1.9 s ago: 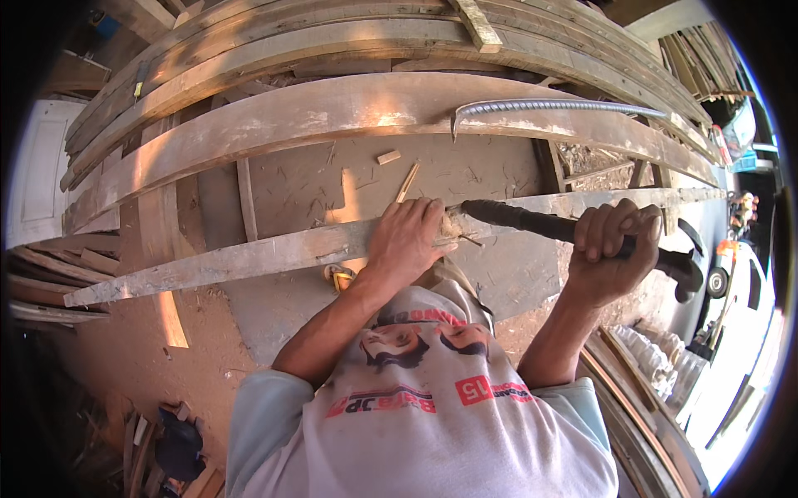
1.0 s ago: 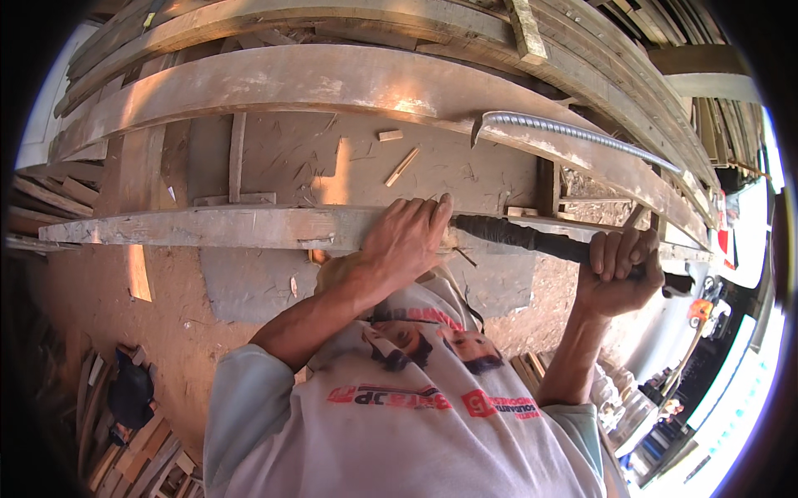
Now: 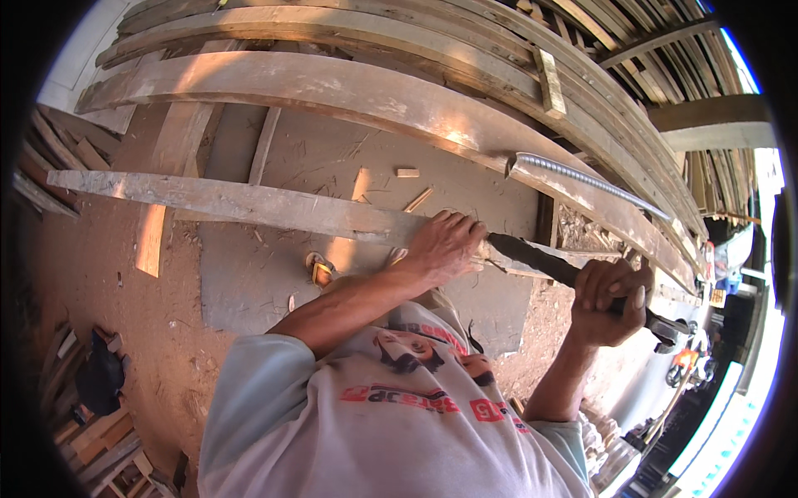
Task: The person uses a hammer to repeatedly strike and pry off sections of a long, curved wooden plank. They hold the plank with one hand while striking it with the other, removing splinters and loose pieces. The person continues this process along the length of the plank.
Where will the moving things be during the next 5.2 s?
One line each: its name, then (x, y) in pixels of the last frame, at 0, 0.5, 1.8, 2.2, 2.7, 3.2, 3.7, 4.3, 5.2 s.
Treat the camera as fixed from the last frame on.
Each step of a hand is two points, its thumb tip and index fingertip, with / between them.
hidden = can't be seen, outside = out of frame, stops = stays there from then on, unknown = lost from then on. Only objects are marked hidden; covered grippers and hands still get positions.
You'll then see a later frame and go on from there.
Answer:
claw hammer with black wrapped handle: (583, 280) (586, 239) (517, 307) (490, 298) (473, 300) (472, 279) (477, 315) (481, 294) (462, 303)
left hand: (477, 265)/(479, 228) (477, 265)/(477, 229) (368, 248)/(369, 199) (360, 247)/(360, 184) (357, 264)/(353, 174) (356, 250)/(367, 201) stops
right hand: (645, 291)/(619, 294) (630, 206)/(608, 227) (595, 329)/(577, 333) (567, 321)/(547, 324) (548, 334)/(526, 336) (547, 301)/(528, 305) (568, 349)/(534, 351) (574, 317)/(549, 327) (569, 333)/(534, 340)

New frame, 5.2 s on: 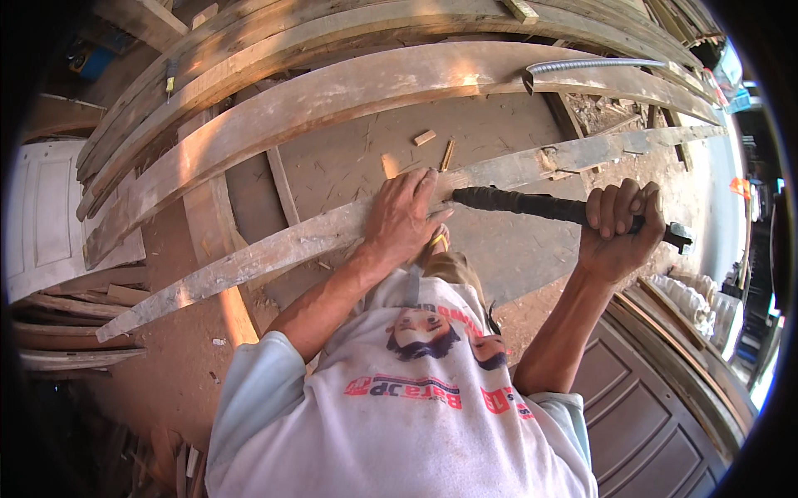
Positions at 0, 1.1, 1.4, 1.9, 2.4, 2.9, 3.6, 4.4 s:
claw hammer with black wrapped handle: (571, 212) (528, 265) (552, 234) (486, 257) (519, 301) (219, 291) (229, 238) (242, 243)
left hand: (446, 214)/(434, 173) (442, 217)/(433, 174) (442, 216)/(435, 172) (448, 210)/(437, 169) (462, 248)/(445, 167) (200, 297)/(177, 242) (159, 243)/(171, 223) (165, 245)/(183, 231)
right hand: (660, 195)/(639, 214) (619, 274)/(590, 274) (653, 234)/(623, 239) (533, 253)/(531, 258) (681, 309)/(614, 320) (297, 303)/(265, 186) (484, 138)/(487, 139) (481, 146)/(483, 148)

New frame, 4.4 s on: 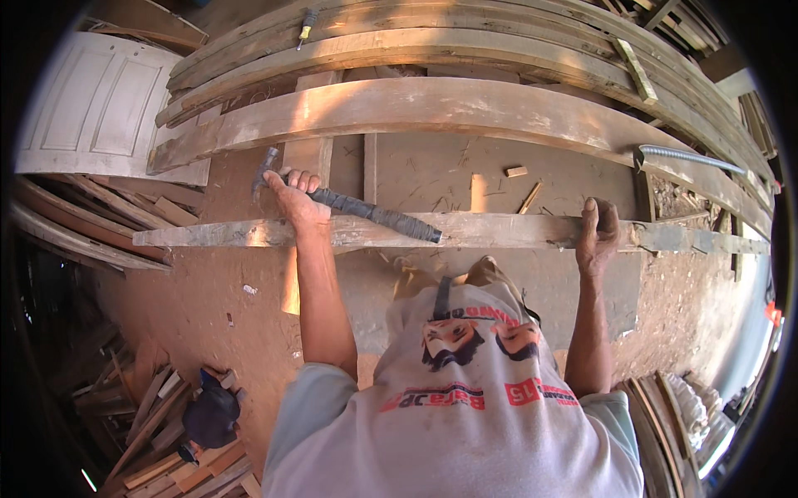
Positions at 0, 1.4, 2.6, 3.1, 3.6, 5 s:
claw hammer with black wrapped handle: (342, 203) (433, 333) (258, 222) (252, 222) (217, 265) (414, 249)
left hand: (262, 174)/(285, 169) (448, 339)/(449, 307) (193, 219)/(213, 212) (189, 215)/(208, 209) (156, 289)/(184, 266) (485, 285)/(483, 263)
right hand: (589, 202)/(588, 203) (549, 200)/(556, 200) (478, 194)/(495, 198) (478, 193)/(496, 199) (466, 198)/(484, 200) (490, 300)/(536, 242)

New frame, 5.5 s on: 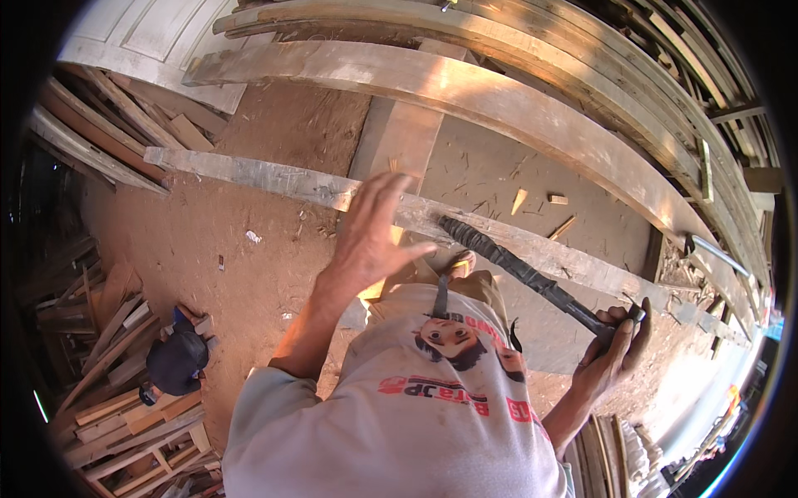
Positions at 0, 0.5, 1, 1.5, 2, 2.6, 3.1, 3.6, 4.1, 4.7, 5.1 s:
claw hammer with black wrapped handle: (549, 289) (517, 269) (516, 229) (505, 227) (506, 221) (500, 229) (400, 149) (358, 148) (536, 254) (525, 223) (531, 227)
left hand: (429, 245)/(412, 179) (398, 232)/(384, 176) (394, 234)/(376, 171) (401, 235)/(374, 168) (508, 247)/(505, 201) (497, 242)/(500, 222) (445, 188)/(421, 154) (413, 185)/(396, 157) (535, 264)/(543, 241) (529, 239)/(526, 214) (535, 247)/(533, 220)
right hand: (632, 322)/(646, 301) (604, 301)/(616, 284) (605, 229)/(608, 216) (609, 234)/(601, 226) (613, 224)/(602, 208) (603, 254)/(595, 227) (393, 8)/(363, 31) (242, 60)/(290, 63) (641, 251)/(628, 230) (613, 200)/(600, 190) (618, 209)/(605, 200)

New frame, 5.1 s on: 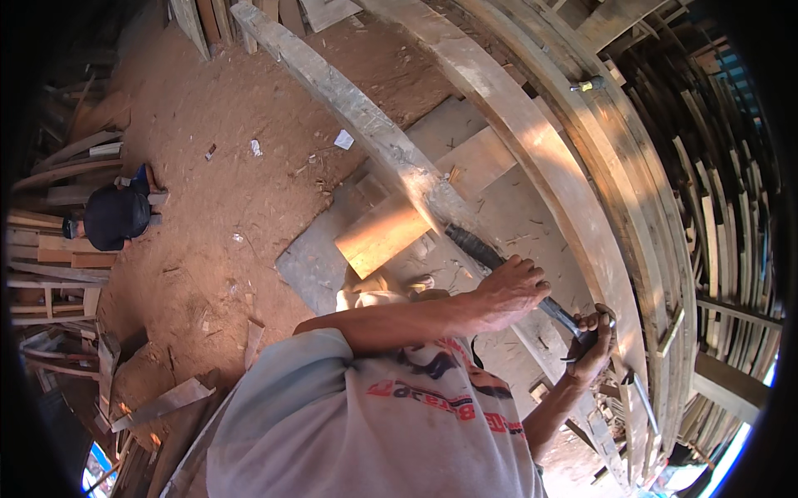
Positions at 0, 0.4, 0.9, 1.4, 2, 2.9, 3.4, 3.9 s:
claw hammer with black wrapped handle: (534, 291) (529, 286) (519, 302) (523, 288) (513, 272) (420, 259) (384, 283) (490, 319)
left hand: (527, 308)/(538, 287) (521, 301)/(532, 280) (491, 300)/(506, 272) (497, 290)/(513, 261) (499, 287)/(511, 256) (444, 257)/(447, 225) (421, 280)/(430, 237) (483, 319)/(496, 268)
right hand: (606, 316)/(599, 304) (601, 313)/(595, 303) (604, 346)/(596, 327) (619, 330)/(609, 302) (620, 328)/(620, 287) (338, 297)/(462, 171) (311, 368)/(379, 273) outside/(635, 367)

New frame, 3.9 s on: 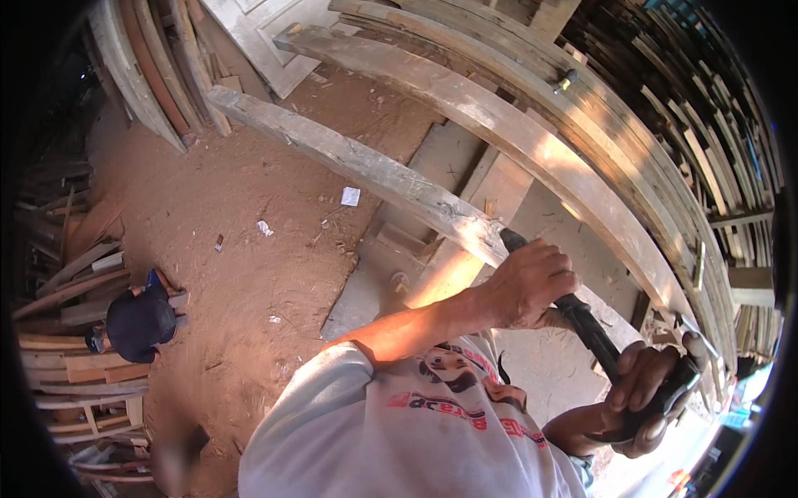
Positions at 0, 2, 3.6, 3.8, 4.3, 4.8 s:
claw hammer with black wrapped handle: (589, 326) (572, 291) (457, 294) (453, 254) (425, 277) (435, 268)
left hand: (571, 326)/(571, 286) (430, 239)/(431, 212) (370, 206)/(385, 155) (367, 198)/(380, 157) stops
right hand: (659, 427)/(689, 319) (650, 321)/(646, 309) (447, 295)/(446, 302) (439, 249)/(433, 261) (416, 268)/(416, 297) (427, 259)/(425, 287)

